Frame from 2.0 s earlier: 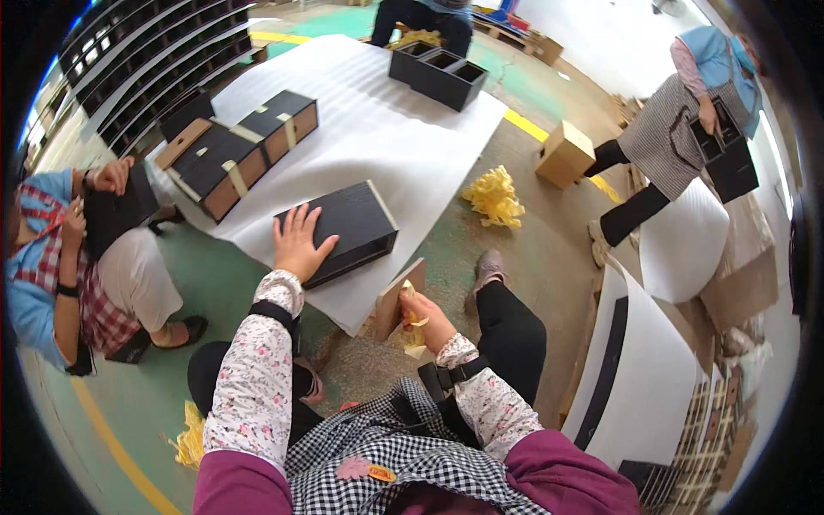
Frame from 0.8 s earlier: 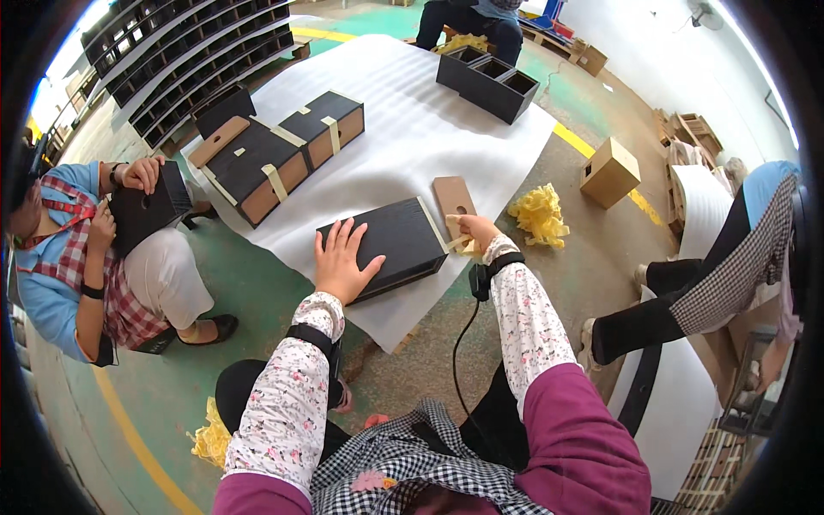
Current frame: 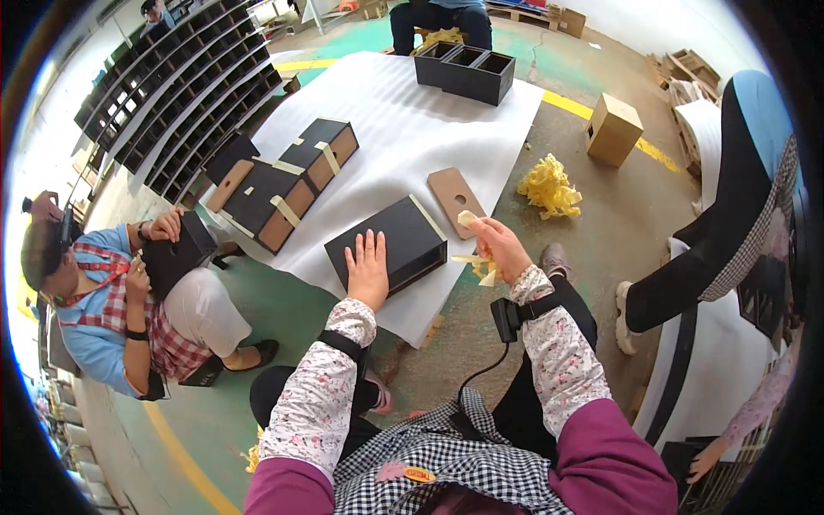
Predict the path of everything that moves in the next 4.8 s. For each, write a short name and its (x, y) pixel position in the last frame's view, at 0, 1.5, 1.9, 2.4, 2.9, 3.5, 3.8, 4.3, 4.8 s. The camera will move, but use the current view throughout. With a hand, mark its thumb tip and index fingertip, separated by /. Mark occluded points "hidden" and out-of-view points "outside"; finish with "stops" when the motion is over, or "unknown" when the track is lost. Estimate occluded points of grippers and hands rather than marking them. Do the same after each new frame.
black wooden box with tape tabs: (389, 247) (364, 238) (364, 238) (364, 239) (364, 239) (369, 246) stops
bunch of yellow masking tape: (480, 261) (417, 256) (464, 244) (469, 241) (455, 281) (438, 325) (415, 358) (466, 316) (484, 263)
left hand: (378, 268)/(378, 234) (412, 272)/(399, 234) unknown
right hand: (476, 223)/(469, 230) (428, 266)/(420, 253) (430, 256)/(418, 243) (432, 248)/(420, 236) (430, 276)/(425, 263) (425, 292)/(420, 299) (411, 349)/(407, 351) (460, 278)/(444, 275) (498, 226)/(485, 226)

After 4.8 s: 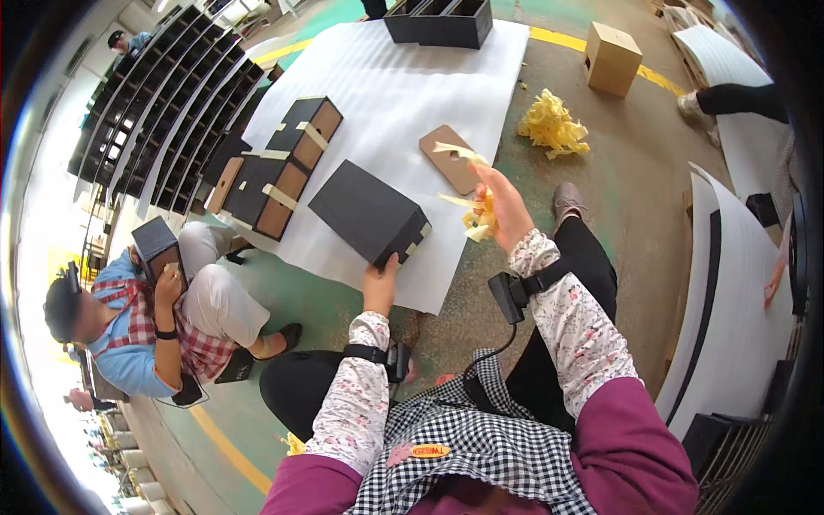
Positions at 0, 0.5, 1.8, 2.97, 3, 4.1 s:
black wooden box with tape tabs: (368, 214) (390, 216) (379, 232) (381, 215) stops
bunch of yellow masking tape: (478, 212) (469, 217) (466, 236) (453, 232) (453, 230) (450, 294)
left hand: (399, 257)/(389, 253) (316, 231)/(327, 224) (400, 287)/(383, 229) (403, 249)/(400, 202) stops
right hand: (485, 170)/(473, 173) (470, 173)/(456, 178) (463, 224)/(462, 224) (440, 244)/(439, 235) (433, 246)/(434, 236) (437, 267)/(427, 266)

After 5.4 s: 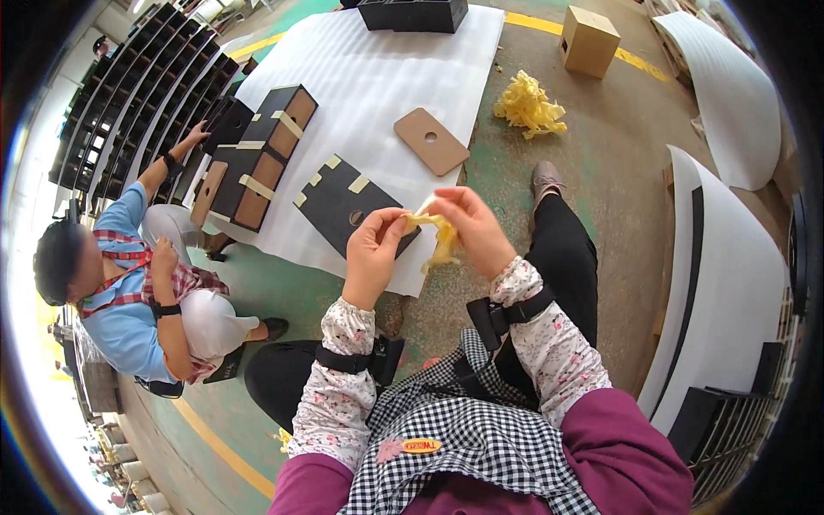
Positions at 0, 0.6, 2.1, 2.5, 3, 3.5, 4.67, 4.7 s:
bunch of yellow masking tape: (438, 236) (435, 260) (466, 205) (470, 201) (476, 228) (426, 240) (461, 244) (460, 243)
left hand: (399, 219)/(404, 215) (388, 230)/(399, 228) (399, 238)/(376, 195) (399, 235)/(376, 194) (401, 236)/(377, 195) (381, 237)/(370, 204) (353, 229)/(327, 223) (351, 230)/(335, 224)
right hand: (442, 203)/(437, 197) (421, 242)/(410, 242) (413, 223)/(408, 217) (420, 215)/(408, 202) (420, 233)/(417, 228) (430, 237)/(423, 232) (455, 221)/(445, 227) (455, 217)/(445, 222)

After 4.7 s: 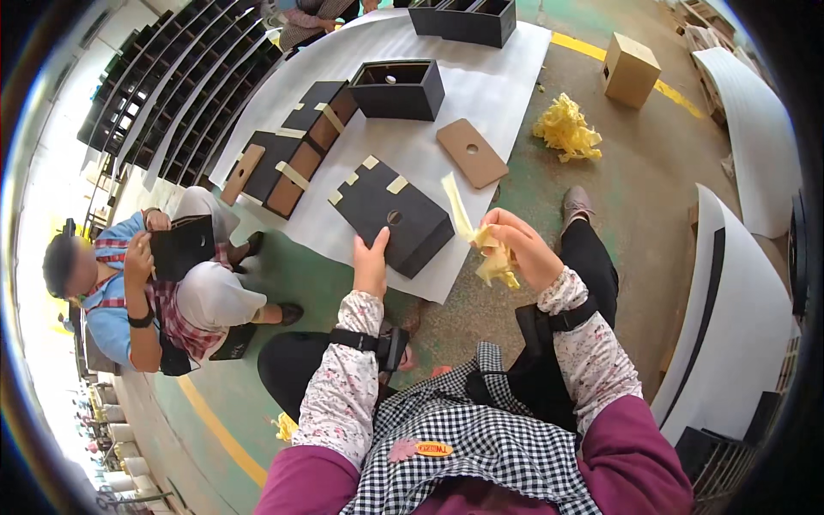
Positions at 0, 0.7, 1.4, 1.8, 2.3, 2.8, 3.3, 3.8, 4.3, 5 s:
bunch of yellow masking tape: (493, 256) (476, 257) (463, 229) (454, 286) (474, 300) (470, 328) (512, 278) (527, 252) (529, 244) (515, 242)
open black wooden box: hidden hidden hidden hidden hidden (565, 492) (565, 492) (554, 487) (543, 510) outside
left hand: (385, 229)/(369, 222) (384, 184)/(384, 174) (392, 239)/(390, 234) (427, 263)/(424, 256) (416, 229)/(404, 209) (459, 237)/(466, 224) (482, 200)/(488, 190) (510, 189)/(515, 183) (512, 182)/(519, 175) (489, 180)/(494, 171)
right hand: (492, 230)/(482, 234) (479, 233)/(460, 223) (534, 195)/(514, 173) (434, 276)/(432, 266) (455, 239)/(446, 228) (484, 257)/(484, 258) (630, 344)/(628, 322) (554, 469)/(554, 473) (538, 505)/(542, 504) outside

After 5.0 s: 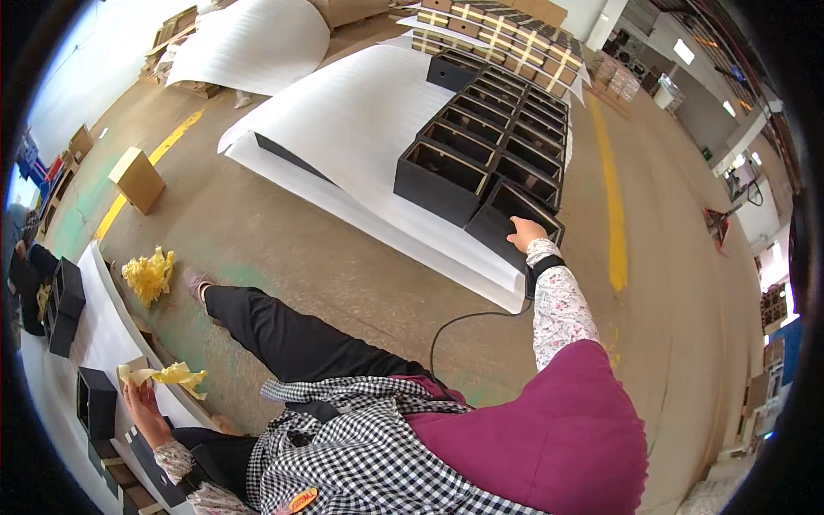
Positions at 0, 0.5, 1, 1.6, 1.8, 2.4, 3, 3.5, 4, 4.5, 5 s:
bunch of yellow masking tape: (176, 376) (180, 373) (177, 381) (192, 373) (193, 366) (186, 369) (186, 379) (194, 386) (201, 379) (200, 371) (185, 389)
open black wooden box: (512, 225) (510, 217) (509, 221) (511, 220) (508, 217) (511, 217) (511, 217) (512, 217) (513, 214) (511, 207) (511, 207)
left hand: (129, 384)/(129, 376) (132, 378)/(132, 370) (129, 388)/(128, 379) (143, 372)/(143, 365) (141, 366)/(141, 359) (135, 366)/(134, 358) (135, 377)/(135, 371) (142, 386)/(141, 379) (149, 383)/(148, 375) (145, 377)/(143, 369) (136, 400)/(136, 393)
right hand: (511, 238)/(512, 218) (513, 219)/(518, 205) (549, 250)/(538, 246) (548, 247)/(540, 238) (542, 245)/(531, 237) (506, 259)/(525, 255) (499, 256)/(530, 259) (501, 255)/(533, 259) (502, 253)/(533, 261) (442, 222)/(441, 224) (440, 215)/(441, 222)

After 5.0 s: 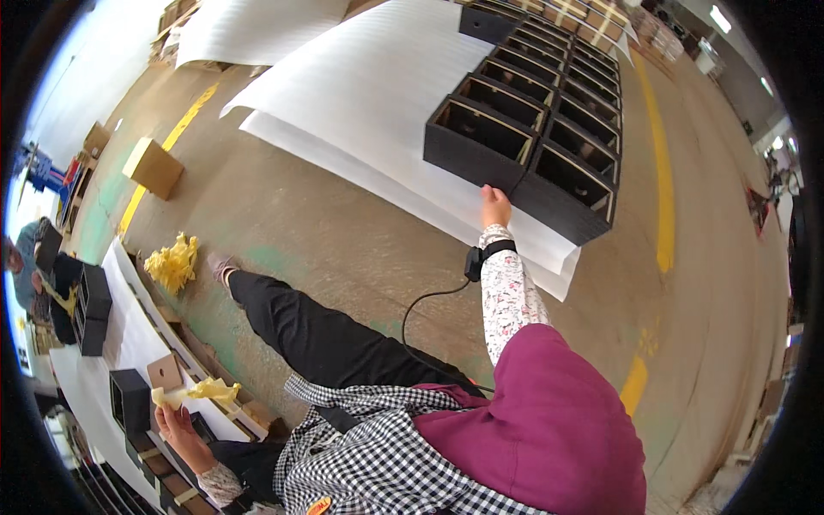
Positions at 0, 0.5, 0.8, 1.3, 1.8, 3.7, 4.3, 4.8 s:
bunch of yellow masking tape: (211, 390) (215, 397) (217, 388) (218, 379) (208, 373) (226, 368) (216, 381) (219, 377)
left hand: (163, 409)/(163, 401) (169, 418)/(169, 411) (169, 415)/(169, 409) (170, 405)/(169, 397) (161, 400)/(161, 392) (170, 375)/(170, 364) (163, 388)/(162, 377) (166, 390)/(164, 379)
right hand: (485, 185)/(485, 192) (491, 183)/(490, 188) (494, 183)/(494, 189) (485, 109)/(493, 88) (501, 133)/(513, 117) (622, 200)/(605, 196) (580, 253)/(578, 247) (557, 239)/(579, 246)

